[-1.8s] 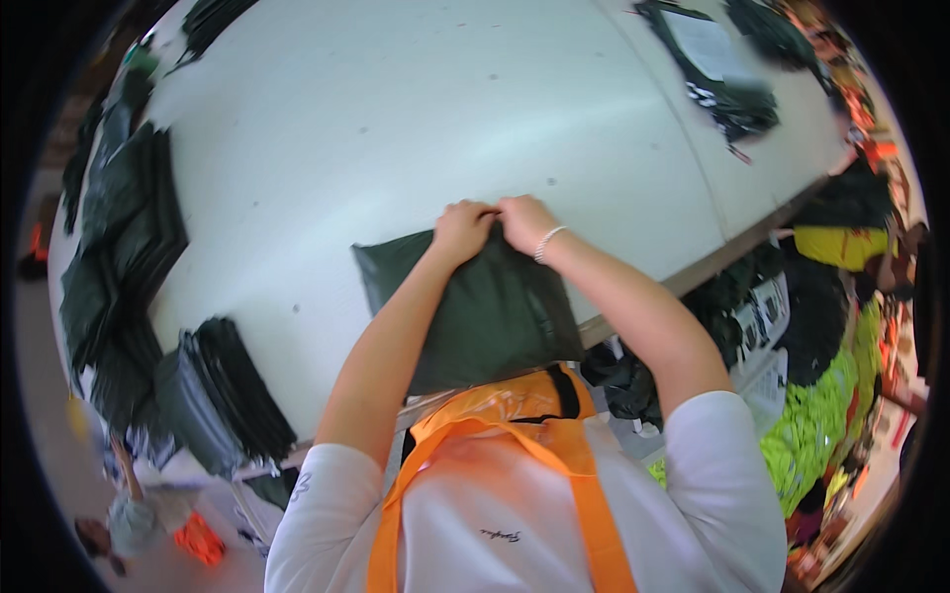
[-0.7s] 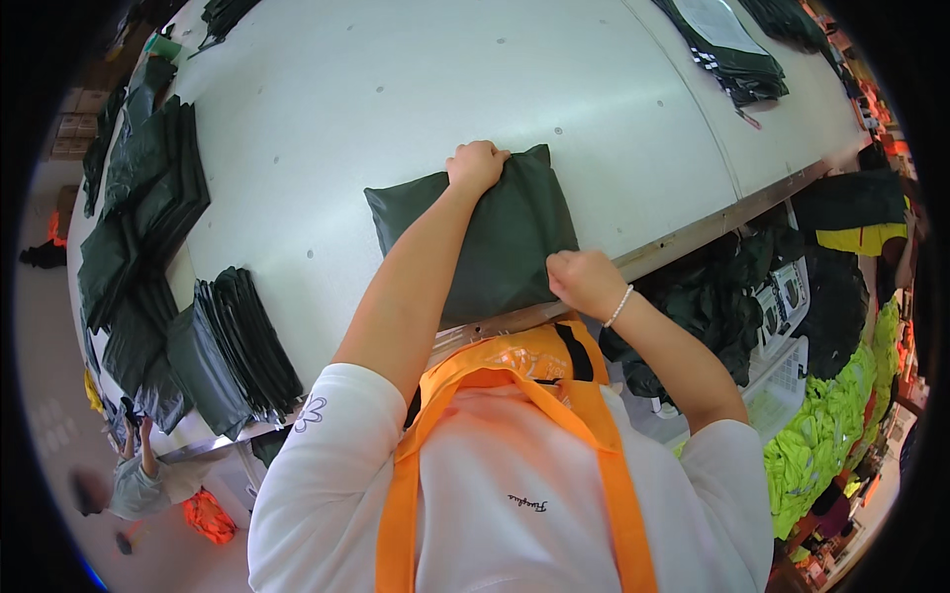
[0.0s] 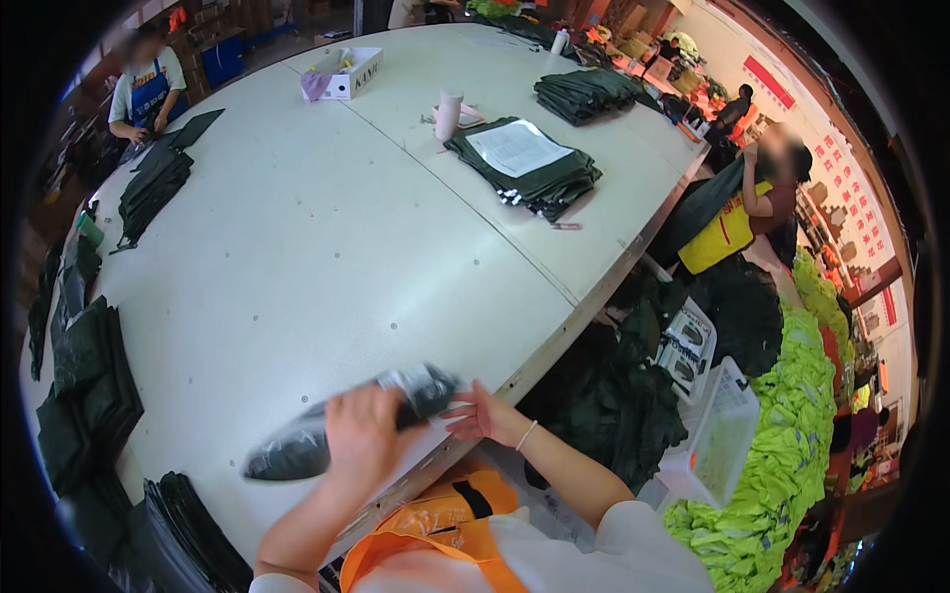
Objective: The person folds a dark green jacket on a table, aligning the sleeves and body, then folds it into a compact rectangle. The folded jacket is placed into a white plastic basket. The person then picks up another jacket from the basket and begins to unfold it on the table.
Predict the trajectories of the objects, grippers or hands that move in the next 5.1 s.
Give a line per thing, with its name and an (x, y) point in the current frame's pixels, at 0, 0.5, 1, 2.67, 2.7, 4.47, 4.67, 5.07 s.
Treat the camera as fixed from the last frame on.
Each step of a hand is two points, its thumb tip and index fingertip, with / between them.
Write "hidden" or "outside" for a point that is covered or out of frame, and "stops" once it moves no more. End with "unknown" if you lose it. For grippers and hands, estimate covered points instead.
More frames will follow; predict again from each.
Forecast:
dark green jacket package with HIMALAYA label: (349, 425) (382, 410) (355, 518) hidden hidden hidden hidden hidden
dark green hooded rain jacket: hidden hidden hidden (618, 429) (618, 429) (649, 401) (656, 411) (650, 358)
left hand: (421, 429)/(396, 400) (348, 431)/(306, 428) (367, 556)/(340, 570) (401, 536)/(394, 536) (422, 514)/(416, 512) (552, 383)/(532, 369) (611, 410)/(618, 447) (658, 373)/(657, 356)
right hand: (467, 387)/(445, 401) (429, 385)/(446, 368) (381, 469)/(379, 438) (537, 509)/(536, 505) (546, 503)/(546, 501) (702, 427)/(704, 428) (688, 447)/(691, 445) (658, 440)/(672, 419)

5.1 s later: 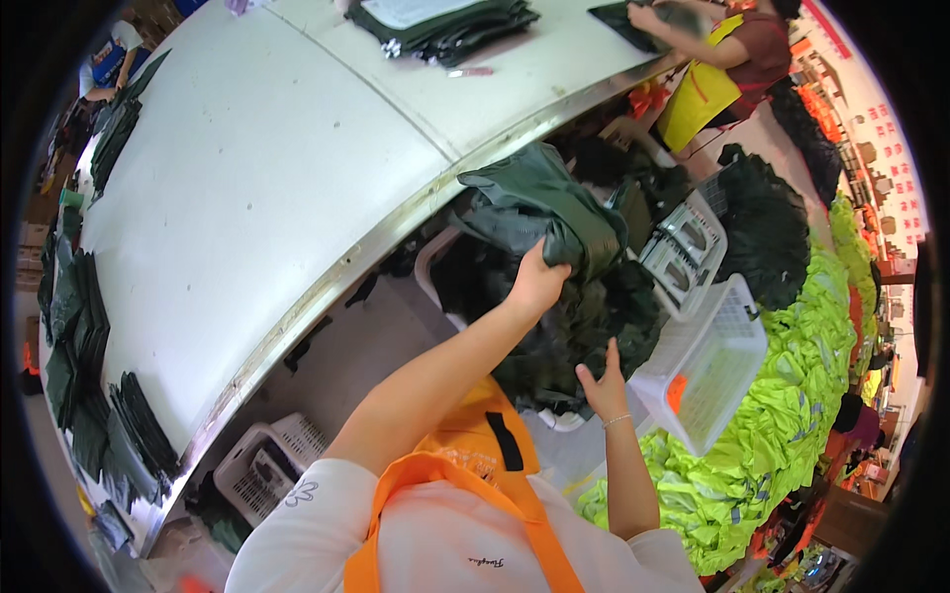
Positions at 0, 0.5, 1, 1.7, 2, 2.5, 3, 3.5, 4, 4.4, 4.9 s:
dark green hooded rain jacket: (564, 245) (603, 154) (152, 219) (665, 172) (668, 293) hidden (261, 312) (240, 289) (223, 274) (192, 280) (249, 283)
left hand: (567, 269)/(570, 242) (328, 147)/(325, 90) (71, 259)/(58, 267) (508, 314)/(474, 261) (450, 292)/(427, 262) unknown
right hand: (584, 365)/(615, 341) (677, 209)/(685, 191) unknown

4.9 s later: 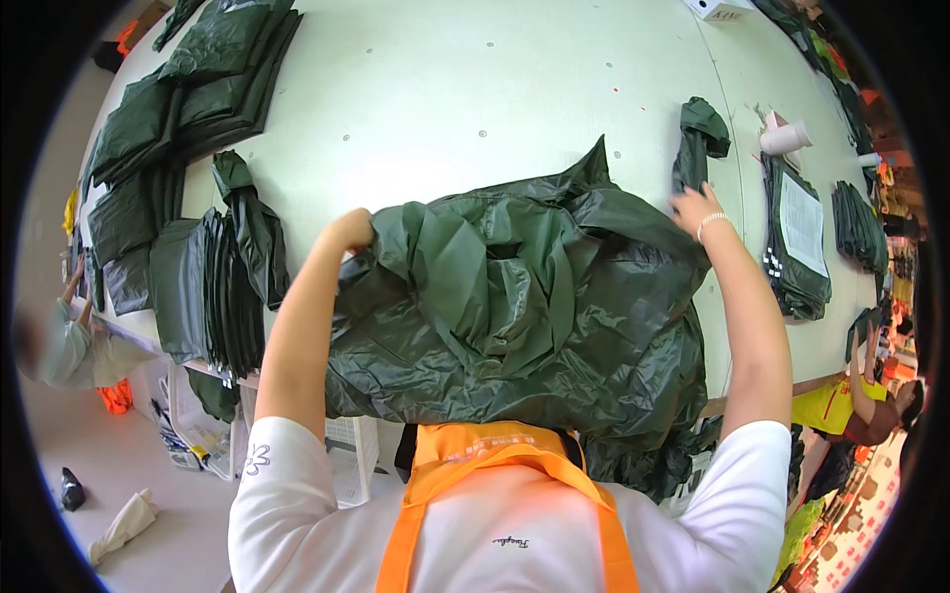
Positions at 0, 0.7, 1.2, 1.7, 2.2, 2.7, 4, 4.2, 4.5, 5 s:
dark green hooded rain jacket: (520, 304) (520, 331) (537, 286) (515, 291) (498, 302) (501, 323) (527, 320) (521, 320) (528, 325) (516, 319)
left hand: (369, 227)/(362, 237) (408, 245)/(404, 234) (434, 129)/(400, 128) (428, 149)/(400, 135) (486, 334)/(488, 347) (597, 346)/(597, 347) (411, 245)/(403, 252) (404, 242)/(391, 250) (384, 227)/(362, 238) (429, 241)/(397, 251)
right hand: (676, 208)/(679, 203) (643, 247)/(657, 227) (675, 162)/(685, 170) (617, 194)/(631, 171) (522, 294)/(521, 289) (517, 307)/(519, 312) (586, 280)/(590, 251) (623, 252)/(623, 235) (657, 262)/(658, 258) (547, 311)/(545, 303)

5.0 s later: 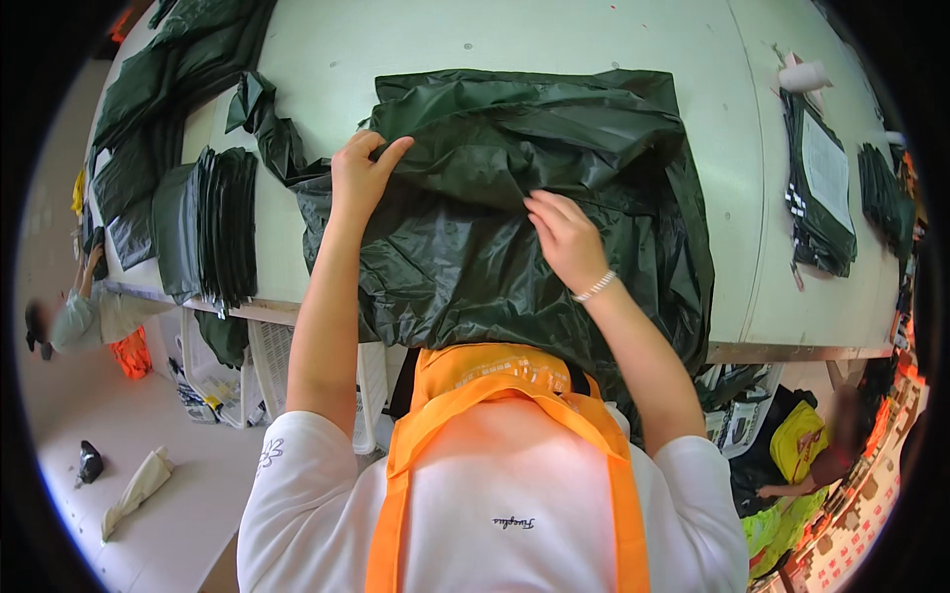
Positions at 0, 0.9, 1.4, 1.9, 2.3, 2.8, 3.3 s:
dark green hooded rain jacket: (505, 222) (555, 240) (508, 219) (516, 222) (526, 213) (563, 214) (573, 223)
left hand: (408, 142)/(376, 155) (399, 73)/(364, 101) (407, 121)/(373, 131) (499, 229)/(501, 226) (505, 241)/(498, 233) (509, 235)/(504, 243) (499, 232)/(501, 238)
right hand: (539, 216)/(537, 206) (568, 238)/(577, 211) (543, 277)/(555, 273) (621, 170)/(623, 196) (652, 189)/(662, 194) (522, 237)/(509, 242) (506, 234)/(507, 241)

